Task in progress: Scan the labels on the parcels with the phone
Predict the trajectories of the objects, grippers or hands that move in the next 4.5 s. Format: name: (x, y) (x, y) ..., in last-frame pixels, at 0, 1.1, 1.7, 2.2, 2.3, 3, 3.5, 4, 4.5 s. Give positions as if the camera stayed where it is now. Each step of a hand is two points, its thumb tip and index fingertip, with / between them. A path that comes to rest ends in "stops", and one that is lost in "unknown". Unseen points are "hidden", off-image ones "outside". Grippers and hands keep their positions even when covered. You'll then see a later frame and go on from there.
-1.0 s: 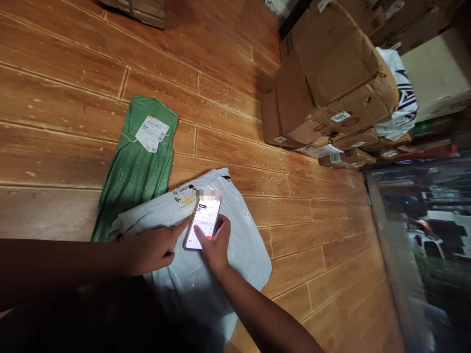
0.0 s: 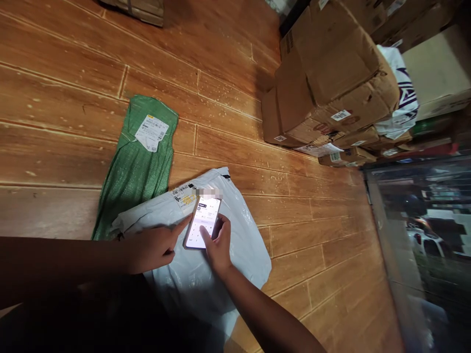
smartphone: (202, 222) (203, 220) (203, 220) (207, 222) (206, 235) (202, 259) (199, 265) (198, 265) (199, 270)
left hand: (169, 252)/(192, 214) (169, 252)/(192, 215) (170, 252)/(192, 215) (183, 256)/(195, 215) (187, 269)/(198, 214) (179, 347)/(208, 229) outside/(206, 234) outside/(206, 240) outside/(202, 244)
right hand: (204, 227)/(215, 215) (197, 236)/(208, 210) (189, 233)/(208, 203) (194, 248)/(209, 217) (193, 266)/(207, 224) (216, 241)/(204, 227) (205, 302)/(197, 233) (204, 309)/(196, 233) (218, 315)/(198, 233)

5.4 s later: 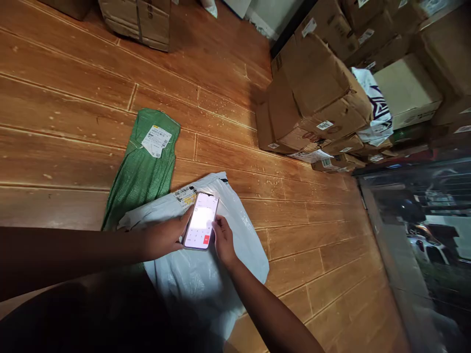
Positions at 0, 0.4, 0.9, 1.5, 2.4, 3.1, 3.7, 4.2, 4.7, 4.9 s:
left hand: (186, 245)/(199, 207) (182, 243)/(197, 206) (178, 248)/(194, 211) (178, 248)/(193, 211) (179, 252)/(196, 211) (171, 216)/(181, 204) (172, 216)/(181, 206) (173, 215)/(181, 204) (172, 216)/(178, 210) (172, 217)/(176, 212)
right hand: (212, 221)/(209, 219) (206, 232)/(210, 218) (210, 228)/(212, 217) (209, 229)/(210, 217) (210, 230)/(212, 217) stops

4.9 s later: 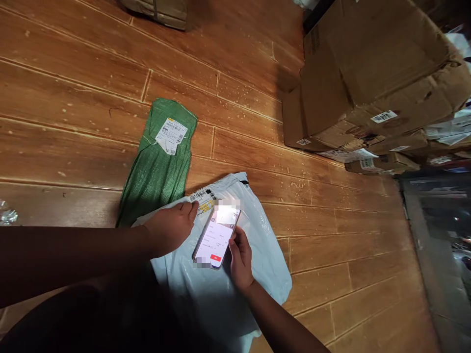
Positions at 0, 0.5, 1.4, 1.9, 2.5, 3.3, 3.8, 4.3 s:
left hand: (186, 222)/(190, 216) (188, 221)/(194, 210) (187, 221)/(196, 205) (187, 220)/(196, 204) (187, 221)/(195, 207) (191, 222)/(197, 207) (191, 222)/(199, 202) (192, 222)/(200, 202)

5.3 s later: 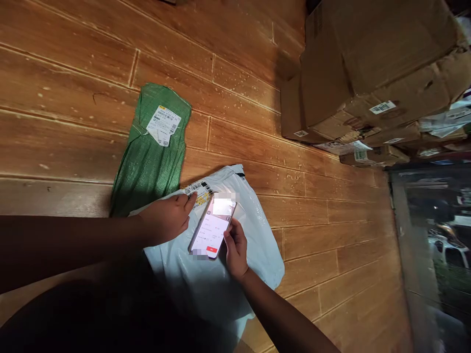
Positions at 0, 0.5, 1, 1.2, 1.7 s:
right hand: (225, 229)/(224, 219) (225, 230)/(224, 220) (225, 230)/(224, 219) (225, 230)/(224, 220) (220, 239)/(224, 217)

